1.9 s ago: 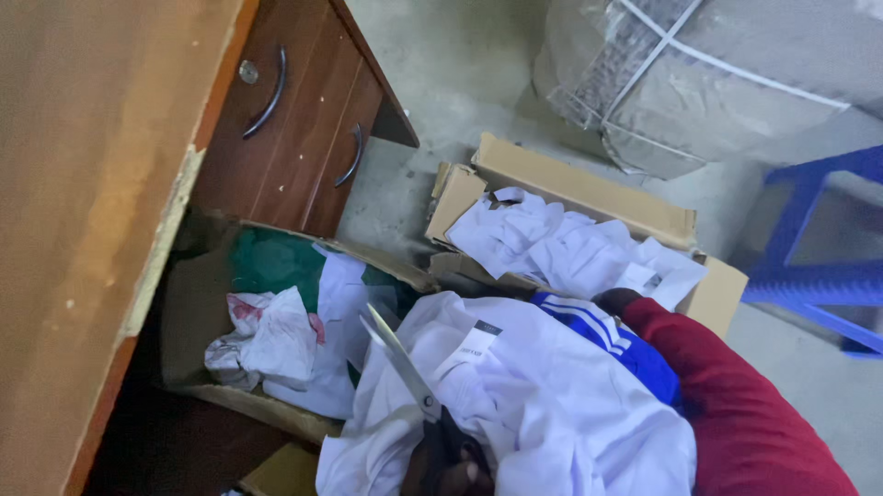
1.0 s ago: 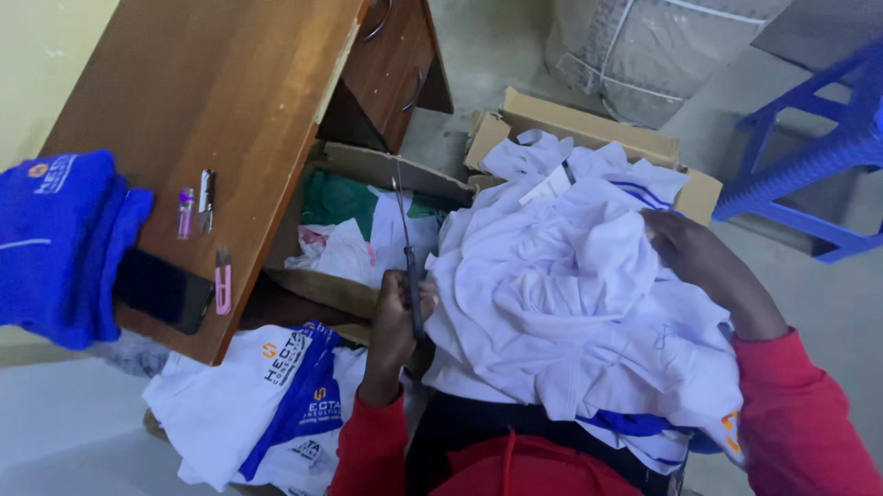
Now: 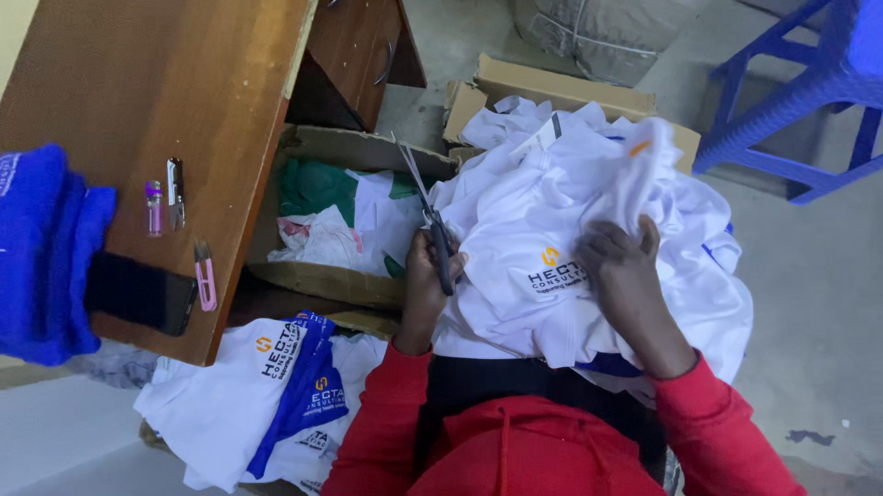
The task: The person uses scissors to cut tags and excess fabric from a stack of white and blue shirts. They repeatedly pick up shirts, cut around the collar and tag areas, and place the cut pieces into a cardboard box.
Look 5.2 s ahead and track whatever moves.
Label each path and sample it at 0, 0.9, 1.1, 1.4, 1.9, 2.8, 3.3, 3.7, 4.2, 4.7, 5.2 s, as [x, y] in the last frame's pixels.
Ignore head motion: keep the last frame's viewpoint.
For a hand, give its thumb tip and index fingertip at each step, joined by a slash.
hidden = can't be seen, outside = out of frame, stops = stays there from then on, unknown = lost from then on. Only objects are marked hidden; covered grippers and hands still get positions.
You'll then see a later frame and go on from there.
large black-handled scissors: [432, 220] [254, 221] [376, 209] [493, 261] [586, 300] [609, 292] [621, 312] [582, 297] [510, 212] [540, 233] [619, 259]
white shirt with paper tag: [566, 234] [301, 209] [328, 226] [405, 242] stops
white shirt with orange logo: [704, 296] [704, 296] [704, 296] [593, 253] [586, 255] [591, 260] [591, 250] [600, 260] [589, 245] [579, 239] [574, 232]
left hand: [468, 261]/[446, 247] [274, 239]/[246, 247] [358, 254]/[346, 231] [511, 297]/[495, 272] [591, 377]/[578, 341] [646, 392]/[633, 362] [639, 413]/[648, 379] [611, 386]/[614, 332] [556, 272]/[529, 250] [527, 237]/[535, 244] [606, 314]/[587, 272]
right hand: [578, 268]/[576, 262] [619, 290]/[633, 253] [585, 362]/[601, 278] [547, 351]/[541, 331] [679, 359]/[696, 366] [629, 428]/[628, 412] [589, 373]/[572, 355] [603, 392]/[599, 376] [649, 378]/[621, 303] [653, 337]/[621, 324] [654, 287]/[648, 289]

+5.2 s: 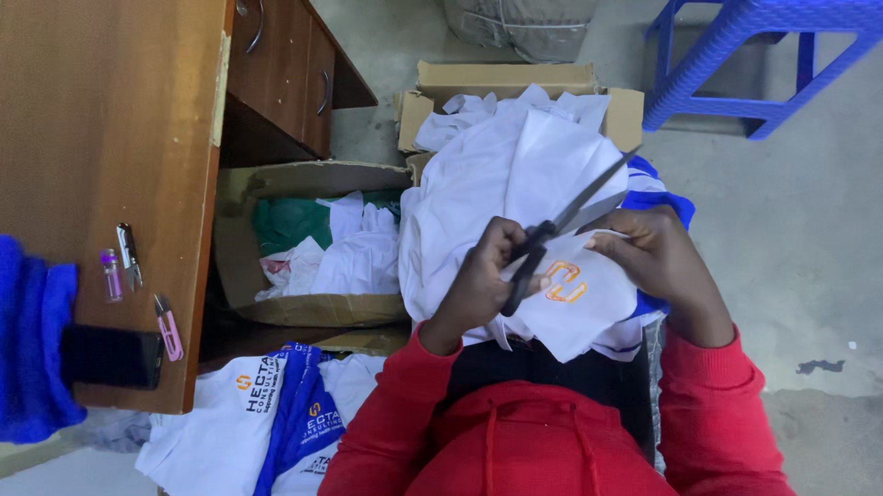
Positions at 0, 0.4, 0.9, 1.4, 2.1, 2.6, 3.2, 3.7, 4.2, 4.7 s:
large black-handled scissors: [549, 230] [513, 236] [512, 253] [496, 240] [609, 255] [535, 232] [494, 226] [509, 352] [502, 325] [504, 314]
white backing strips: hidden hidden hidden hidden hidden [652, 293] [625, 260] [553, 209] [579, 212] [562, 236]
left hand: [548, 286]/[523, 249] [540, 286]/[506, 264] [547, 306]/[514, 275] [533, 292]/[498, 263] [577, 302]/[567, 261] [546, 288]/[528, 254] [519, 293]/[500, 254] [502, 413]/[511, 378] [499, 380]/[504, 343] [499, 374]/[494, 324]
right hand: [583, 250]/[580, 253] [538, 309]/[570, 276] [529, 289]/[542, 282] [578, 292]/[597, 291] [601, 296]/[603, 306] [684, 298]/[701, 260] [577, 319]/[585, 319] [584, 253]/[579, 272] [591, 255]/[593, 285] [560, 289]/[582, 317]

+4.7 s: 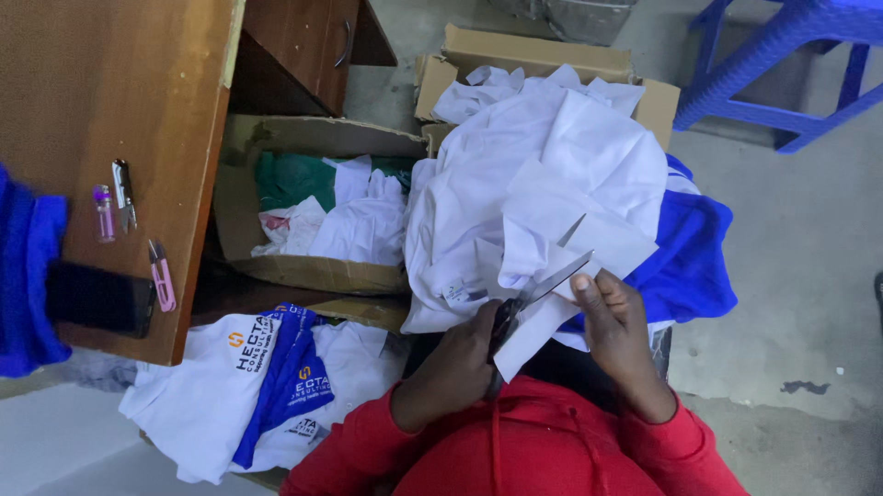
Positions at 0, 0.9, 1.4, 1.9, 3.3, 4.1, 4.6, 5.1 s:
large black-handled scissors: [517, 304] [510, 182] [613, 272] [544, 287] [574, 270] [501, 246] [470, 355] [515, 335]
white shirt with orange logo: [531, 207] [542, 211] [541, 197] [542, 222] [535, 210] [537, 206] [531, 212] [520, 204]
white backing strips: [593, 231] [535, 319] [594, 346] [718, 278] [596, 352] [640, 249] [622, 253] [603, 271]
left hand: [505, 366]/[506, 314] [495, 252]/[496, 183] [571, 320]/[597, 270] [555, 357]/[567, 317] [598, 332]/[585, 282] [527, 319]/[518, 270] [437, 397]/[458, 357] [485, 380]/[496, 344]
right hand: [583, 287]/[601, 319] [553, 362]/[574, 360] [652, 283]/[564, 301] [668, 334]/[676, 333] [600, 374]/[606, 391] [625, 290]/[625, 268] [616, 303]/[607, 280] [594, 339]/[586, 325]

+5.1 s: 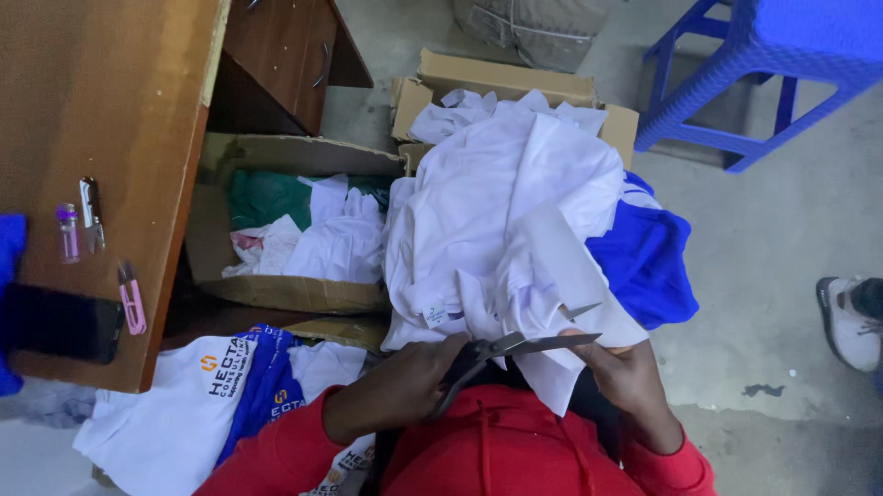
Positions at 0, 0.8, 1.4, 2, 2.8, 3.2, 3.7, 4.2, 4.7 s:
large black-handled scissors: [499, 347] [447, 293] [523, 296] [346, 201] [309, 163] [410, 138] [495, 191] [355, 183] [299, 218]
white shirt with orange logo: [499, 220] [502, 225] [507, 229] [519, 226] [498, 213] [529, 211] [529, 205] [467, 195] [345, 206]
white backing strips: [579, 282] [597, 338] [644, 343] [618, 384] [605, 347] [633, 297] [625, 287] [639, 289] [596, 253]
left hand: [472, 393]/[481, 357] [459, 361]/[453, 330] [546, 325]/[547, 294] [397, 245]/[389, 216] [374, 212]/[365, 193] [436, 182]/[398, 154] [535, 243]/[497, 192] [396, 192]/[359, 163] [293, 251]/[274, 231]
right hand: [574, 348]/[566, 335] [603, 339]/[605, 315] [741, 321]/[696, 349] [655, 353]/[627, 332] [580, 300]/[576, 288] [666, 222]/[656, 269] [655, 221]/[640, 262] [669, 236]/[627, 231] [671, 228]/[643, 225]

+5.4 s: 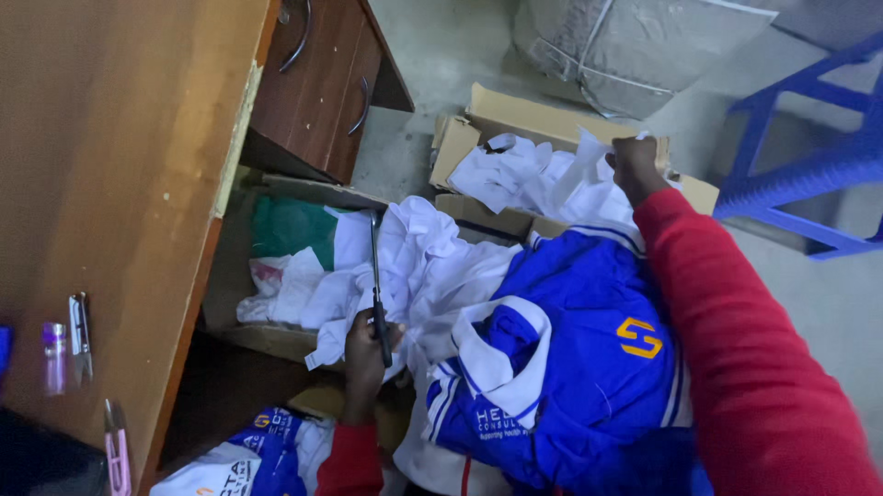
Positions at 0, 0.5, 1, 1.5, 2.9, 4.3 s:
large black-handled scissors: [377, 296] [411, 287] [458, 286] [432, 296] [571, 435] [584, 463]
white shirt with orange logo: [407, 276] [384, 284] [386, 294] stops
blue polo shirt with white trim: [573, 351] [573, 351] [573, 351] [577, 376] [605, 381] [616, 386]
white backing strips: [600, 172] [587, 206] [587, 206] [587, 206] hidden hidden
left hand: [407, 333]/[386, 317] [424, 314]/[413, 305] [440, 301]/[429, 304] [436, 323]/[426, 313] outside/[591, 467] outside/[619, 471]
right hand: [596, 163]/[610, 157] [585, 223]/[582, 222] [564, 280]/[560, 263] [634, 314]/[626, 290] [596, 469]/[588, 440] [600, 457]/[615, 463]

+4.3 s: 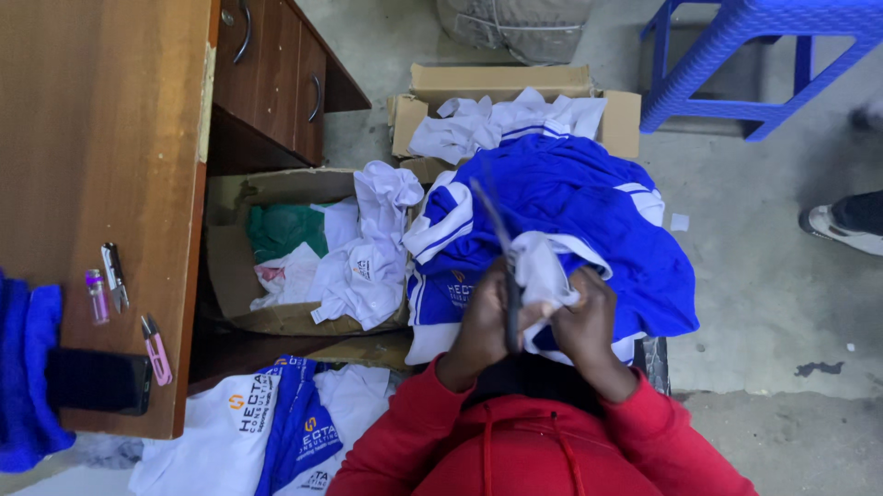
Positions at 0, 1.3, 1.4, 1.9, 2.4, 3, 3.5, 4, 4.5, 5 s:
large black-handled scissors: [509, 269] [589, 240] [590, 241] [564, 235] [520, 251] [608, 231] [500, 371] [504, 356] [509, 345] [517, 329]
blue polo shirt with white trim: [552, 241] [543, 235] [541, 230] [541, 233] [551, 234] [541, 234] [544, 234] [542, 236] [537, 233] [535, 234]
white backing strips: hidden hidden hidden [665, 338] [593, 327] [649, 283] [653, 255] [678, 250] [654, 253] [651, 262]
left hand: [561, 315]/[539, 268] [582, 285]/[558, 242] [580, 286]/[566, 244] [567, 278]/[547, 242] [562, 314]/[541, 273] [616, 318]/[596, 249] [511, 424]/[512, 391] [494, 418]/[499, 375] [506, 395]/[506, 348] [507, 390]/[497, 337]
right hand: [551, 299]/[565, 300] [590, 296]/[600, 311] [588, 301]/[599, 319] [693, 320]/[696, 350] [582, 347]/[589, 309] [591, 341]/[580, 311] [610, 267]/[577, 270] [626, 268]/[591, 249] [606, 280]/[582, 297] [581, 361]/[576, 316]

